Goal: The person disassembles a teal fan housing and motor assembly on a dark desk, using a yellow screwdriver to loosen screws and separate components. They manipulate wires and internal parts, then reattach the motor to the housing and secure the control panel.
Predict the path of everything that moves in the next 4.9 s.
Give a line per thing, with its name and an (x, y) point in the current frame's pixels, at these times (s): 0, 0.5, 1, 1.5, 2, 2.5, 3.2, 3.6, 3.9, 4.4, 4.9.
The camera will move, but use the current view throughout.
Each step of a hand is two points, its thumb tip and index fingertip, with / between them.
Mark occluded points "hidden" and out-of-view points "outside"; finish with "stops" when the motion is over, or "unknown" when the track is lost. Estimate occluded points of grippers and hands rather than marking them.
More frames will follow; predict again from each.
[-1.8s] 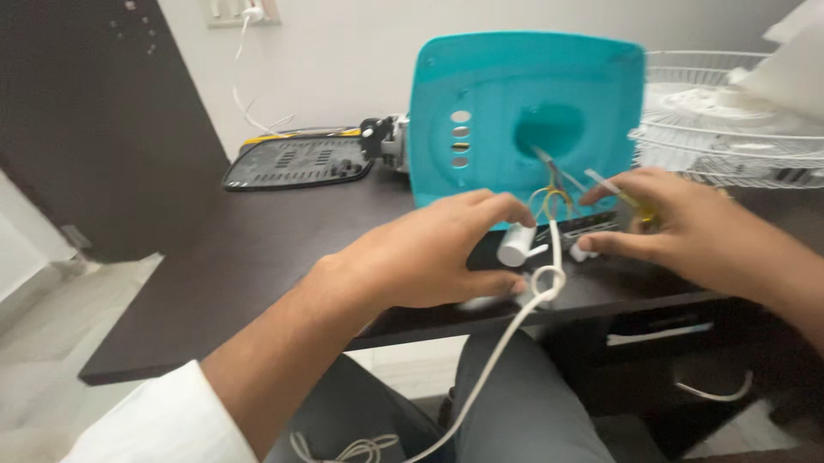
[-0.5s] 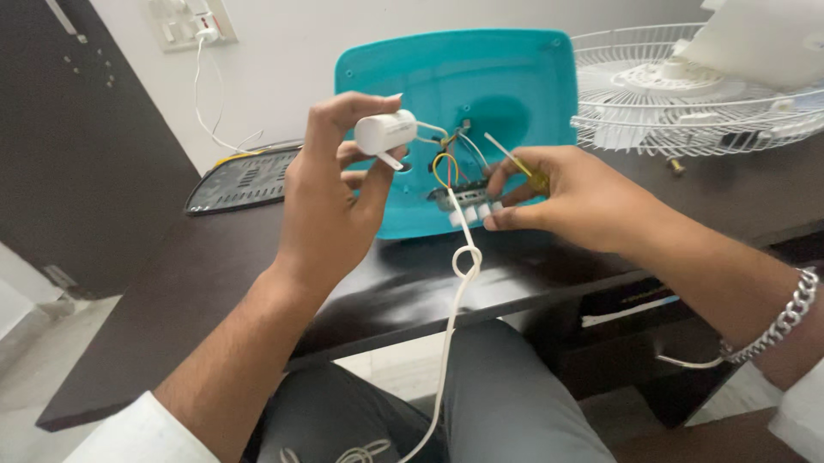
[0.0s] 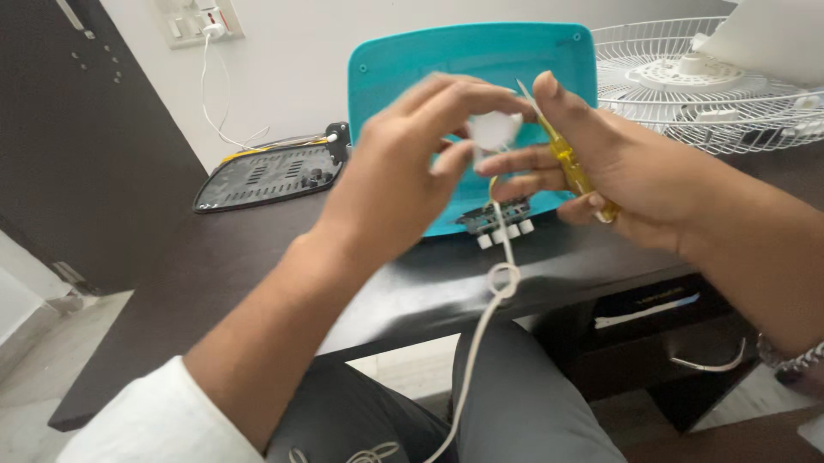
yellow screwdriver: (566, 156) (587, 95) (613, 94) (585, 93) (510, 75) (472, 93) (455, 89) (497, 97) (471, 106) (465, 112) (468, 113)
white cylindrical capacitor: (493, 129) (575, 110) (619, 151) (518, 218) stops
black push-button switch block: (497, 220) (497, 220) (500, 200) (439, 125) (432, 123) (421, 143) (404, 147) stops
white knotted power cord: (503, 280) (503, 280) (537, 275) (497, 270) (490, 276) stops
left hand: (470, 149)/(499, 97) (520, 232)/(480, 182) (490, 215)/(483, 187) (424, 158)/(414, 82) (437, 164)/(405, 115) (385, 137)/(330, 73) (432, 154)/(394, 119) (428, 152)/(401, 114) (425, 152)/(393, 109) stops
right hand: (535, 103)/(500, 125) (575, 36)/(561, 86) (565, 121)/(565, 129) (526, 135)/(529, 118) (455, 122)/(460, 91) (440, 135)/(438, 117) (425, 133)/(444, 84) (454, 136)/(460, 117) (435, 141)/(436, 108) (431, 136)/(435, 112) (429, 136)/(435, 119)

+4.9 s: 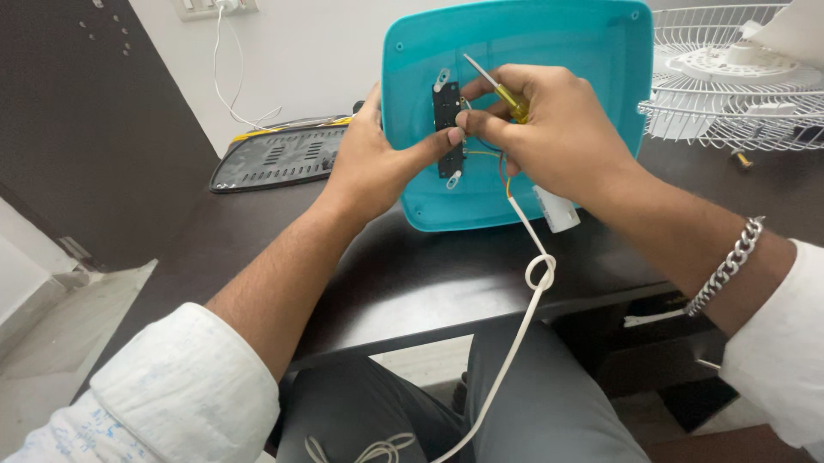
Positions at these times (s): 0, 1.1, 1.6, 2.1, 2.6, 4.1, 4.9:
yellow screwdriver: (506, 95) (564, 148) (516, 137) (499, 148) stops
black vented cover plate: (281, 158) (281, 158) (281, 158) (281, 158) (281, 158) (280, 208) (284, 211)
left hand: (458, 139)/(427, 87) (466, 137)/(412, 81) (458, 138)/(409, 76) (445, 144)/(416, 83) (378, 87)/(405, 88) (292, 265)/(267, 242) (215, 252)/(201, 225)
right hand: (463, 119)/(469, 100) (508, 163)/(517, 137) (484, 140)/(465, 105) (459, 151)/(449, 106) (465, 151)/(448, 105) stops

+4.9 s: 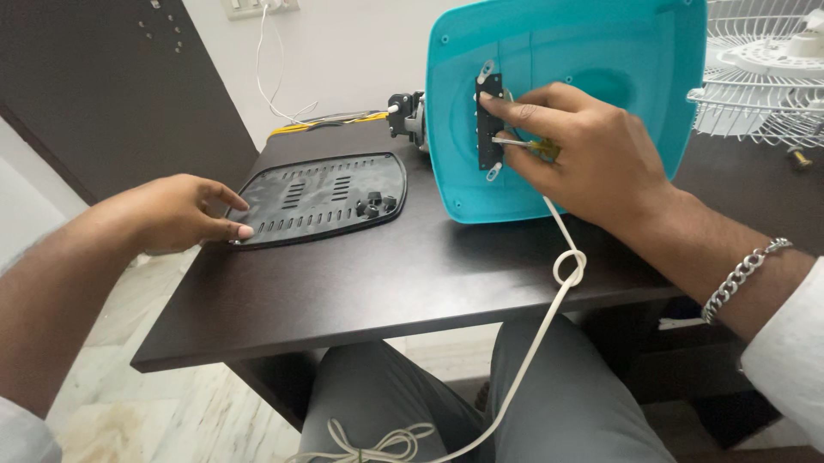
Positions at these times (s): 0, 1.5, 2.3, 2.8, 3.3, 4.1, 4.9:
yellow screwdriver: (538, 147) (545, 147) (541, 148) (542, 148) (544, 147) (556, 141) (583, 28)
black vented cover plate: (318, 199) (300, 194) stops
left hand: (252, 235)/(240, 209) (492, 64)/outside (497, 64)/(479, 3) (499, 73)/(489, 41) (505, 71)/(499, 55) (494, 73)/(499, 54) (493, 80)/(498, 61)
right hand: (503, 144)/(490, 103) (506, 145)/(496, 103) (507, 147)/(495, 102) (510, 149)/(496, 104) (511, 148)/(497, 104) (515, 139)/(507, 108) (560, 29)/(564, 55)

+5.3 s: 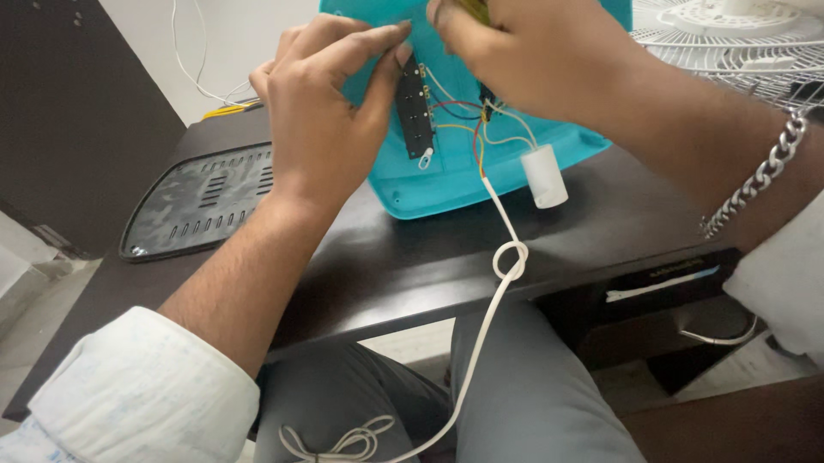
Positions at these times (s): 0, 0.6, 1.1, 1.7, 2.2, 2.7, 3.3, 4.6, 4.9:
yellow screwdriver: (474, 9) (542, 21) (466, 89) (481, 98) (493, 77) (474, 79) (461, 62) (411, 32) (383, 41)
left hand: (399, 60)/(403, 34) (402, 60)/(397, 47) (398, 59)/(390, 45) (390, 61)/(384, 44) (387, 62)/(381, 38) (390, 62)/(381, 50) (389, 60)/(373, 41) (394, 68)/(379, 55) (388, 73)/(374, 59)
right hand: (434, 15)/(446, 27) (490, 38)/(498, 31) (450, 109)/(446, 74) (462, 126)/(478, 78) (464, 96)/(480, 58) (444, 95)/(454, 51) (423, 76)/(457, 48) (401, 71)/(395, 28) (369, 81)/(326, 15)

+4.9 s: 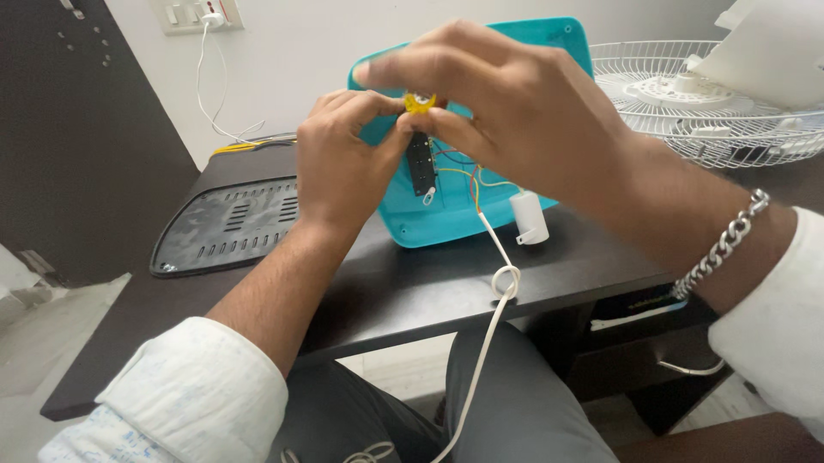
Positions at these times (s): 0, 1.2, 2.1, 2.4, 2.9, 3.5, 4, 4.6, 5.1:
yellow screwdriver: (418, 102) (427, 120) (427, 114) hidden hidden hidden hidden hidden (446, 101)
black push-button switch block: (420, 156) (424, 162) (427, 168) (430, 178) (430, 173) (433, 164) (432, 175) (434, 174) (435, 157)
left hand: (410, 121)/(399, 109) (409, 114)/(405, 105) (414, 121)/(410, 104) (413, 113)/(407, 104) (424, 121)/(401, 87) (426, 124)/(407, 105) (430, 121)/(391, 62) (416, 113)/(418, 103) (426, 115)/(421, 94)
right hand: (404, 129)/(379, 82) (418, 138)/(389, 84) (423, 150)/(393, 138) (422, 154)/(391, 136) (416, 165)/(398, 127) (421, 135)/(404, 116) (414, 156)/(396, 146) (424, 153)/(392, 139) (443, 118)/(433, 94)

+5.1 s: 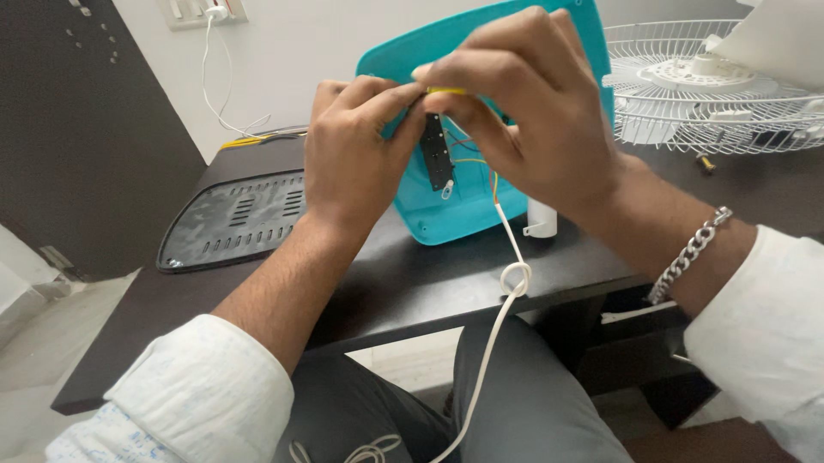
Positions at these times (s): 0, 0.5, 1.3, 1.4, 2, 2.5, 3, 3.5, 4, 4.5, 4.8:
yellow screwdriver: (444, 91) (438, 95) (441, 97) (454, 88) (453, 105) (454, 99) (456, 93) (458, 87) (446, 88) (433, 88) (426, 88)
black push-button switch block: (435, 149) (435, 155) (437, 152) (436, 149) (437, 149) (437, 154) (440, 170) (436, 148) stops
left hand: (425, 107)/(421, 85) (422, 108)/(423, 83) (427, 110)/(412, 93) (426, 106)/(415, 92) (422, 107)/(419, 93) (421, 108)/(418, 90) (426, 119)/(418, 69) (426, 104)/(418, 95) (420, 108)/(412, 94) stops
right hand: (441, 109)/(431, 84) (442, 140)/(431, 116) (429, 131)/(410, 96) (432, 131)/(413, 95) (448, 130)/(426, 55) (427, 136)/(401, 93) (425, 156)/(415, 150) (473, 96)/(452, 48) (418, 122)/(408, 84) (433, 117)/(410, 117) (415, 107)/(417, 84)

